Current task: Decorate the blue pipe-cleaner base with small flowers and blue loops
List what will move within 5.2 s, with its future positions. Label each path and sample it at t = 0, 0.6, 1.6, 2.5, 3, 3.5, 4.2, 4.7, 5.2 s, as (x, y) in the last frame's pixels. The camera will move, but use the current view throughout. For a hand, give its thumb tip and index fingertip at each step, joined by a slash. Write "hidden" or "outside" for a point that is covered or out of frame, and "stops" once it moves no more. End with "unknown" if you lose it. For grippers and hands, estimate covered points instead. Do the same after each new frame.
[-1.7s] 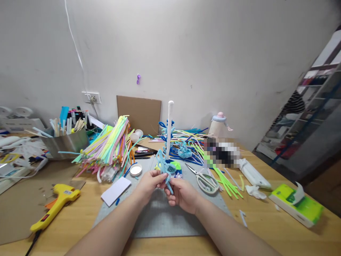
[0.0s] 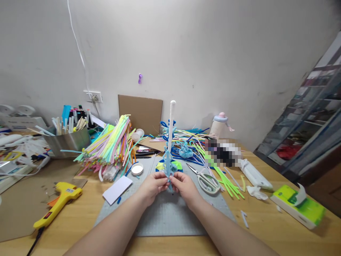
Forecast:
light blue looped pipe-cleaner bundle: (168, 171) (170, 172) (170, 174) (172, 171) (176, 171) (175, 173) (174, 168) stops
left hand: (171, 180)/(169, 177) (173, 179)/(170, 179) (174, 183)/(170, 185) (168, 175)/(167, 176) (172, 177)/(170, 180) (170, 179)/(170, 175) (169, 177)/(169, 178) (170, 177)/(169, 177) (173, 177)/(169, 171)
right hand: (169, 176)/(171, 181) (170, 176)/(174, 181) (176, 169)/(175, 171) (183, 164)/(180, 165) (178, 170)/(175, 168) (176, 169)/(175, 168) (175, 172)/(172, 170) (175, 171)/(174, 173) (175, 171)/(176, 173)

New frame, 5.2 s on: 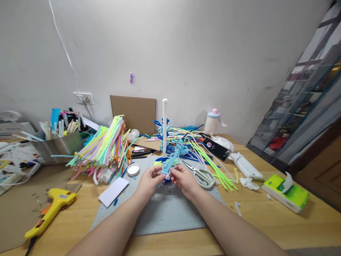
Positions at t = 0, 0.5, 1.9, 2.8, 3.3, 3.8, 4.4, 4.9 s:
left hand: (168, 174)/(165, 170) (167, 175)/(165, 175) (170, 177)/(167, 171) (171, 179)/(170, 176) (167, 176)/(164, 174) stops
right hand: (170, 168)/(171, 171) (169, 169)/(171, 171) (178, 160)/(178, 162) (180, 160)/(177, 160) (177, 160)/(178, 162) (175, 164)/(174, 163) (174, 169)/(171, 167) (176, 170)/(174, 164)

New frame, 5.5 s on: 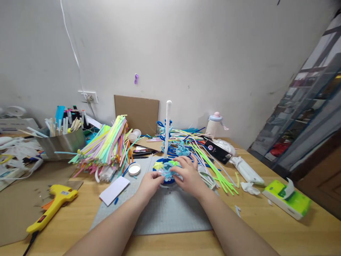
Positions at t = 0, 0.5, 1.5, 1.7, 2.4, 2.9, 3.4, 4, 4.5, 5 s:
left hand: (167, 176)/(165, 180) (168, 178)/(166, 181) (169, 178)/(166, 180) (169, 177)/(165, 180) (169, 178)/(165, 182) (168, 179)/(165, 182) (167, 181)/(165, 183) (167, 183)/(166, 182) (167, 179)/(163, 184) (167, 173)/(166, 177)
right hand: (174, 176)/(171, 172) (172, 177)/(171, 177) (172, 177)/(172, 178) (172, 177)/(171, 178) (169, 181)/(168, 181) (169, 181)/(168, 182) (169, 181)/(168, 183) (169, 181)/(168, 183) (171, 177)/(169, 177) (170, 170)/(168, 171)

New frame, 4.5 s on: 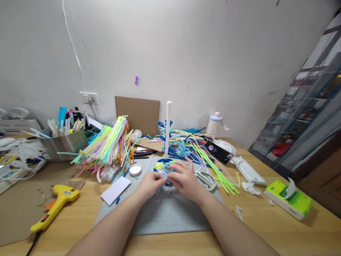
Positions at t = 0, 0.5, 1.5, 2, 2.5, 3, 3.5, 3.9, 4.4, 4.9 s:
left hand: (168, 179)/(164, 184) (168, 173)/(167, 176) (169, 175)/(166, 178) (168, 176)/(166, 178) (168, 177)/(165, 178) (168, 178)/(166, 179) stops
right hand: (172, 177)/(169, 177) (171, 170)/(169, 171) (168, 173)/(170, 176) stops

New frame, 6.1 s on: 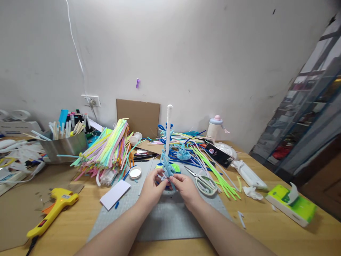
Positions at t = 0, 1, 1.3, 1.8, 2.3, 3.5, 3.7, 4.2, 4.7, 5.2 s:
light blue looped pipe-cleaner bundle: (167, 170) (162, 174) (161, 175) (168, 169) (167, 169) (163, 191) (163, 191) (165, 192) (161, 193) (159, 193)
left hand: (168, 178)/(164, 171) (153, 166)/(152, 168) (152, 166)/(150, 169) (167, 174)/(161, 170) (171, 179)/(167, 176) (166, 195)/(170, 189) (164, 194)/(168, 186) (164, 194)/(164, 195) (167, 192)/(162, 195) (169, 187)/(166, 189)
right hand: (169, 177)/(167, 180) (167, 179)/(168, 186) (166, 180)/(166, 186) (171, 175)/(171, 179) (170, 176)/(169, 181) (166, 195)/(169, 201) (165, 192)/(170, 199) (167, 197)/(167, 198) (167, 191)/(167, 188) (170, 190)/(167, 189)

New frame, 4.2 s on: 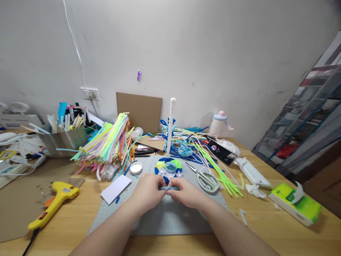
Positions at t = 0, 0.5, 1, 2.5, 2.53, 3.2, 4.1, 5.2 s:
left hand: (165, 191)/(165, 191) (168, 188)/(163, 191) (170, 184)/(167, 186) (169, 189)/(167, 190) (169, 189)/(166, 190) (170, 189)/(167, 189) (173, 189)/(170, 191) (169, 181)/(164, 185)
right hand: (168, 193)/(168, 195) (169, 187)/(168, 185) (171, 187)/(168, 185) (172, 187)/(169, 184) (172, 187)/(169, 183) (170, 189)/(169, 185) (170, 190)/(171, 186) (170, 182)/(167, 183)

